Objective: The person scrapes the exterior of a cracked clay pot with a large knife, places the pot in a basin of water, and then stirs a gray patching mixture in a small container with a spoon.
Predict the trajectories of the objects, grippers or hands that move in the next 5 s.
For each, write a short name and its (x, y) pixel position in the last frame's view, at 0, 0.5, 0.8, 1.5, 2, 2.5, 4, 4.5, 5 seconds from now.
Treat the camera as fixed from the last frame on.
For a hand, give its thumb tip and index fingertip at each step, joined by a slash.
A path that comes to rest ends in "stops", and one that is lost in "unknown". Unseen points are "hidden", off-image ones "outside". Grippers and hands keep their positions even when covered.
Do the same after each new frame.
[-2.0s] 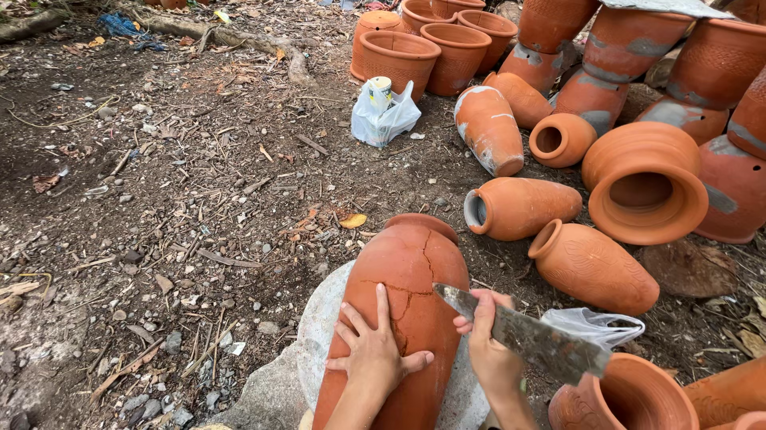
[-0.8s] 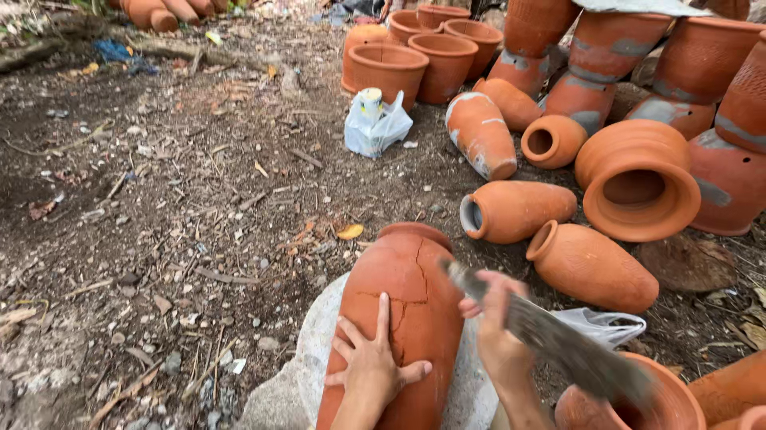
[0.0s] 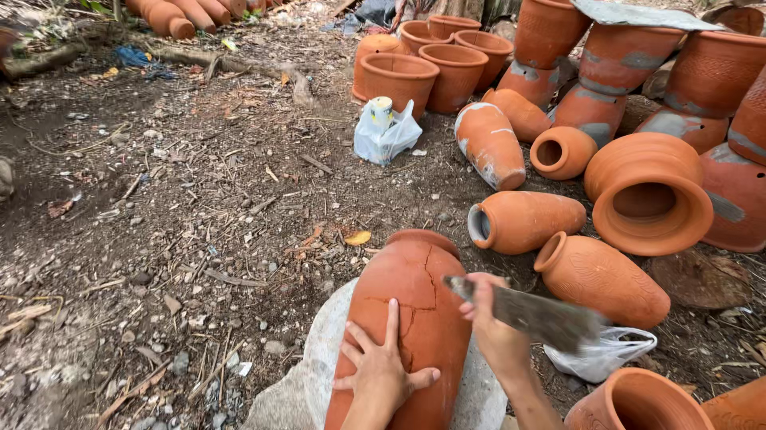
large metal knife: (527, 312) (510, 294) (515, 293) (529, 305) (563, 337) (557, 326) (495, 301) (506, 293) (491, 305)
left hand: (441, 382)/(391, 302) (438, 377)/(387, 299) (439, 379)/(387, 299) (439, 376)/(387, 299) (438, 376)/(385, 299) (435, 376)/(382, 298) (437, 374)/(384, 297) (437, 367)/(382, 295) (435, 366)/(378, 296)
right hand: (480, 283)/(470, 277) (468, 275)/(458, 273) (468, 273)/(456, 271) (475, 265)/(464, 258) (506, 276)/(493, 269) (494, 277)/(479, 273) (444, 281)/(435, 277) (499, 273)/(485, 275) (464, 288)/(460, 284)

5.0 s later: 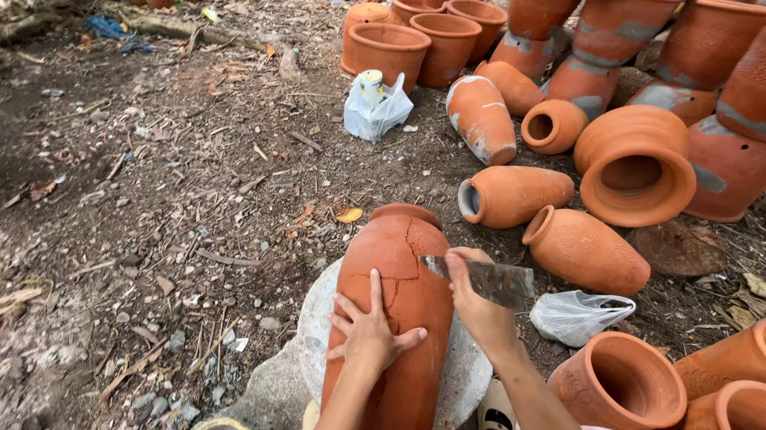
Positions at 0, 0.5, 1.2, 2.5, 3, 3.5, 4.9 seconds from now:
large metal knife: (481, 277) (513, 292) (530, 326) (491, 285) (522, 297) (524, 301) (531, 328)
right hand: (454, 261)/(451, 257) (475, 263)/(465, 256) (485, 273)/(478, 260) (458, 262)/(456, 257) (495, 261)/(487, 257) (493, 269)/(481, 265) (492, 282)/(479, 274)

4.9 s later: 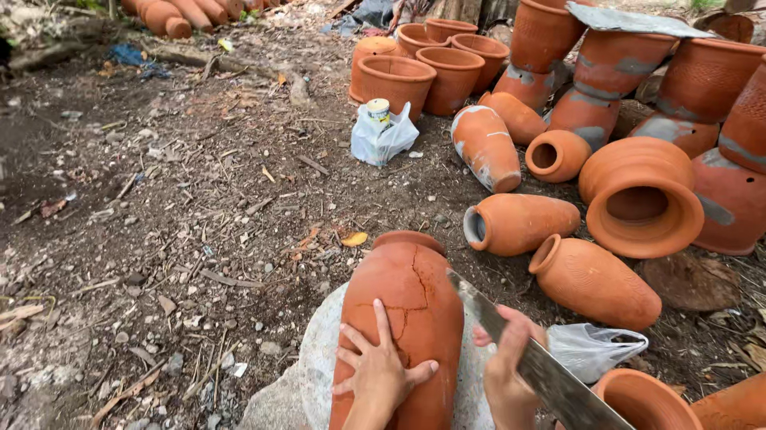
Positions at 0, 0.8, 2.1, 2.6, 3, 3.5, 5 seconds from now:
cracked clay pot: (400, 334) (400, 330) (400, 339) (403, 344) (438, 341) (432, 318) (429, 356)
large metal knife: (539, 364) (536, 348) (598, 352) (512, 314) (642, 360) (665, 352) (564, 424)
left hand: (439, 371)/(373, 303) (441, 371)/(370, 305) (429, 360)/(357, 302) (437, 363)/(365, 306) (476, 345)/(481, 307) (457, 250)/(447, 222) (318, 303)/(306, 328)
right hand: (498, 315)/(484, 307) (479, 295)/(469, 287) (542, 297)/(527, 285) (485, 291)/(472, 295) (616, 317)/(576, 311) (650, 314)/(606, 303) (582, 415)/(556, 392)

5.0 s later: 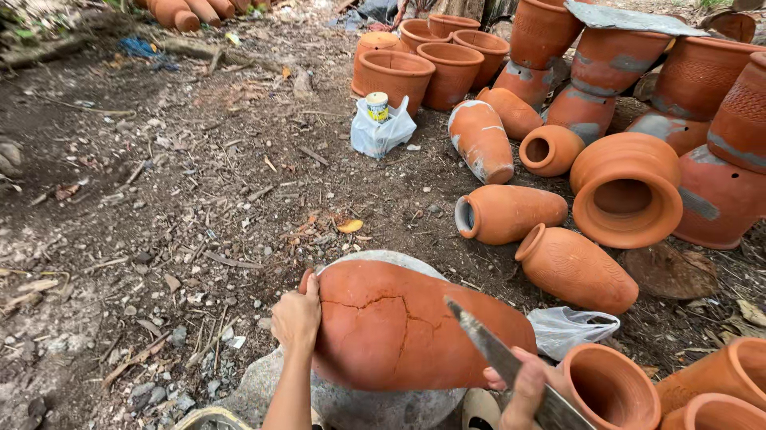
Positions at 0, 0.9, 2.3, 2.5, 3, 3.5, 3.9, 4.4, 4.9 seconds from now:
large metal knife: (521, 376) (531, 385) (517, 383) (514, 383) (497, 376) (497, 378) (509, 381) (496, 358) (512, 395)
left hand: (314, 276)/(304, 300) (310, 285)/(305, 313) (307, 293)/(304, 314) (306, 294)/(302, 314) (309, 296)/(306, 315) (309, 301)/(305, 318) (308, 301)/(303, 318) (311, 303)/(307, 322) (331, 289)/(318, 286)
right hand: (535, 367)/(517, 351) (479, 339)/(468, 330) (501, 365)/(485, 352) (508, 363)/(483, 349) (471, 361)/(467, 348) (458, 349)/(452, 342) (464, 345)/(459, 332) (449, 334)/(443, 329) (483, 365)/(493, 348)

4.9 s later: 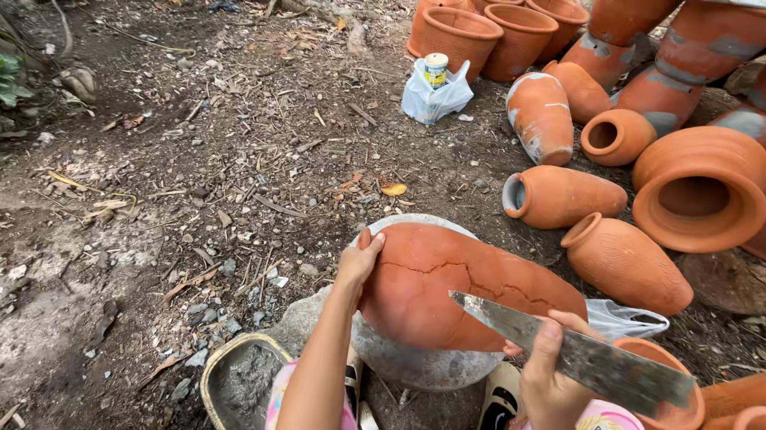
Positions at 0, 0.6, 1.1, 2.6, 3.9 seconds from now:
large metal knife: (574, 355) (527, 329) (562, 348) (538, 327) (562, 342)
left hand: (383, 235)/(368, 231) (379, 234)/(368, 253) (379, 236)/(369, 241) (382, 238)/(376, 253) (381, 236)/(372, 245)
right hand: (548, 323)/(558, 309) (511, 298)/(504, 293) (559, 327)/(542, 311) (524, 302)/(509, 291) (543, 312)/(523, 294)

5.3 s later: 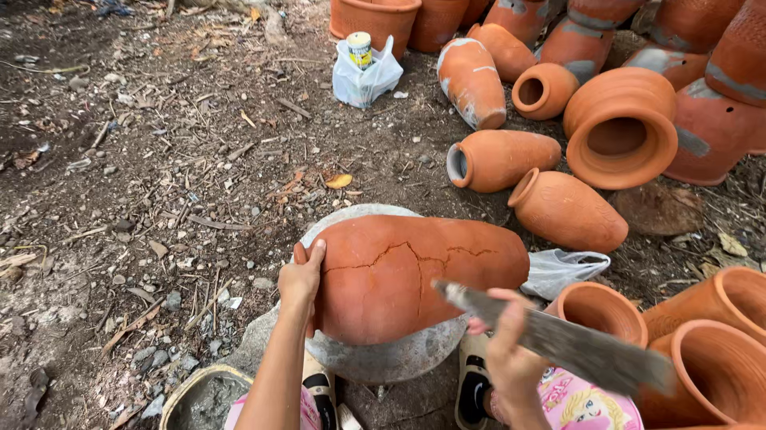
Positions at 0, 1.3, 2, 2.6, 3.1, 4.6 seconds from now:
large metal knife: (553, 339) (546, 352) (510, 335) (507, 331) (529, 351) (526, 339)
right hand: (512, 310)/(496, 300) (508, 318)/(501, 302) (481, 307)/(476, 295) (480, 301)/(473, 288) (487, 309)/(482, 290) (483, 290)/(477, 275)

